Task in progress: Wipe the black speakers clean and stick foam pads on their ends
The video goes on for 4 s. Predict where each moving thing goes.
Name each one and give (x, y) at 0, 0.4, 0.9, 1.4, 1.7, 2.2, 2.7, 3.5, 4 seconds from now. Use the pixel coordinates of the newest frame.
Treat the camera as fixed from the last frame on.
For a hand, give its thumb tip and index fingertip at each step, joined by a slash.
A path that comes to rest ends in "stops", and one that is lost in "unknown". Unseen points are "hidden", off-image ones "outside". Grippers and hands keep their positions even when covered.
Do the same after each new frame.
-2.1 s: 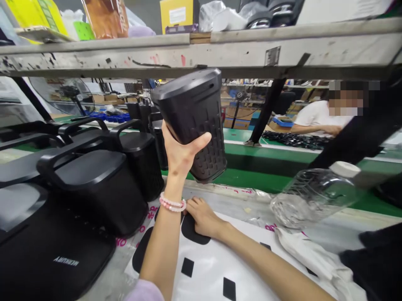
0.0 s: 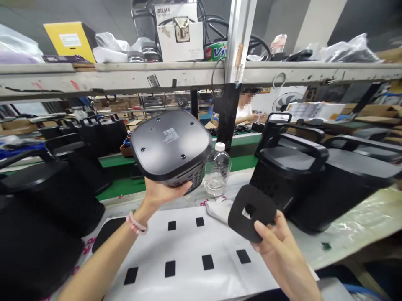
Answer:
black speaker with handle: (172, 153) (180, 175) (191, 207) (179, 210) (173, 206) (171, 207) stops
black foam pad with square hole: (251, 213) (277, 207) (227, 202) (218, 208) (209, 211) (200, 208) (198, 207) stops
right hand: (256, 219)/(262, 213) (281, 208)/(292, 206) (227, 194)/(230, 191) (220, 202)/(231, 198) (208, 199)/(221, 198) (201, 203)/(210, 196) (201, 200)/(209, 197) (199, 200)/(209, 195) (195, 197)/(209, 193)

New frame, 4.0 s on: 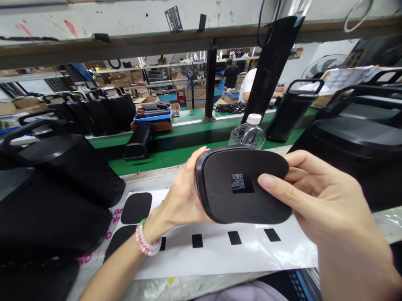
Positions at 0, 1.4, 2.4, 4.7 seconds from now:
black speaker with handle: (207, 184) (207, 186) (233, 190) (183, 182)
left hand: (231, 221)/(207, 146) (231, 221)/(210, 147) (232, 213)/(214, 151) (124, 268)/(145, 206)
right hand: (257, 177)/(270, 172) (254, 179)/(265, 176) (251, 168)/(272, 184) (216, 154)/(192, 140)

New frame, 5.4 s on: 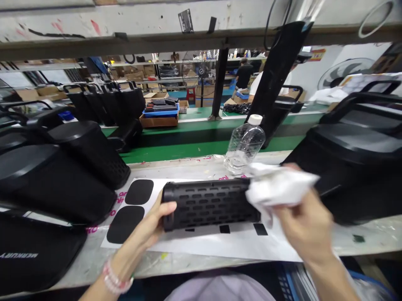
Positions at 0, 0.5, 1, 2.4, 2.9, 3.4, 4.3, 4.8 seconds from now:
black speaker with handle: (214, 204) (221, 195) (213, 190) (219, 192) (213, 190) (213, 195) (223, 198) (218, 198)
white cloth: (276, 188) (205, 186) hidden hidden (240, 173) (232, 179) (199, 192) (269, 182)
left hand: (174, 202)/(176, 192) (173, 175)/(186, 186) (185, 223)/(172, 169) (186, 199)/(178, 173) (187, 214)/(172, 169) (186, 213)/(176, 172) (186, 222)/(180, 179) (186, 217)/(180, 180)
right hand: (232, 188)/(231, 173) (188, 206)/(178, 181) unknown

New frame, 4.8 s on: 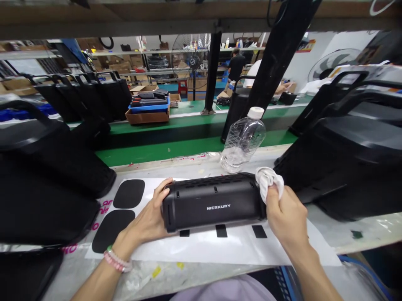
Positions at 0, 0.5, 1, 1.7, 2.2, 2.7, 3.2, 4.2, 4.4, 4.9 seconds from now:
white cloth: (269, 182) (289, 199) (198, 225) (246, 226) stops
left hand: (180, 226)/(170, 187) (176, 223)/(171, 179) (175, 215)/(169, 178) (173, 206)/(169, 176) (174, 206)/(169, 177) (173, 207)/(170, 177) (173, 206)/(169, 176) (168, 202)/(169, 177) stops
right hand: (271, 186)/(265, 195) (296, 197)/(276, 192) (187, 244)/(176, 220) (244, 220)/(226, 210) (244, 220)/(228, 212) (245, 219)/(229, 211) (246, 217)/(228, 211) stops

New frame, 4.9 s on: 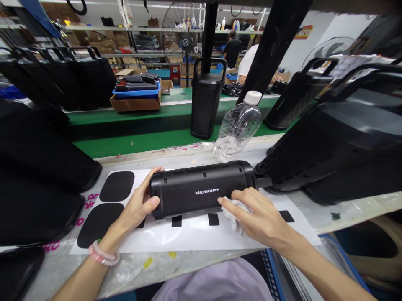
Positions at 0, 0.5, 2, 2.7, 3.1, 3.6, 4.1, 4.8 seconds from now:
black speaker with handle: (205, 190) (204, 190) (205, 190) (207, 194) (208, 194) (200, 192) (208, 184) (197, 167)
white cloth: (236, 215) (234, 214) (235, 214) (289, 192) (253, 190) (283, 197) (308, 245) (214, 123)
left hand: (158, 195)/(160, 168) (158, 195)/(159, 168) (157, 196)/(159, 169) (165, 220)/(160, 172) (174, 217)/(162, 169) (162, 210)/(156, 165) (229, 201)/(234, 148) (203, 190)/(177, 118)
right hand: (238, 204)/(220, 200) (236, 206)/(220, 200) (237, 205)/(221, 200) (290, 192)/(286, 167) (218, 190)/(214, 174) (299, 178)/(284, 175) (293, 199)/(276, 198) (235, 138)/(204, 119)

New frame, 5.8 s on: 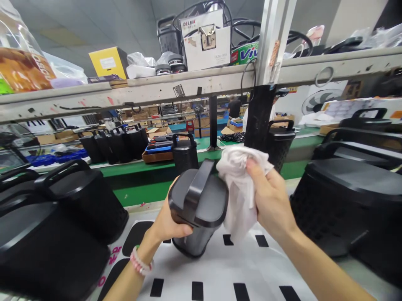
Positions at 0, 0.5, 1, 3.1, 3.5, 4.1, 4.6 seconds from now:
black speaker with handle: (197, 209) (231, 228) (230, 247) (193, 185) (195, 186) (184, 185) (186, 186)
white cloth: (240, 186) (253, 179) (258, 195) hidden (339, 166) (279, 228) (280, 230)
left hand: (199, 231)/(189, 178) (235, 255)/(201, 187) (243, 285)/(212, 188) (145, 185)/(161, 172) (141, 183)/(159, 169) (125, 180)/(147, 164) (133, 180)/(150, 165)
right hand: (243, 162)/(231, 157) (260, 171)/(247, 166) (261, 170)/(256, 190) unknown

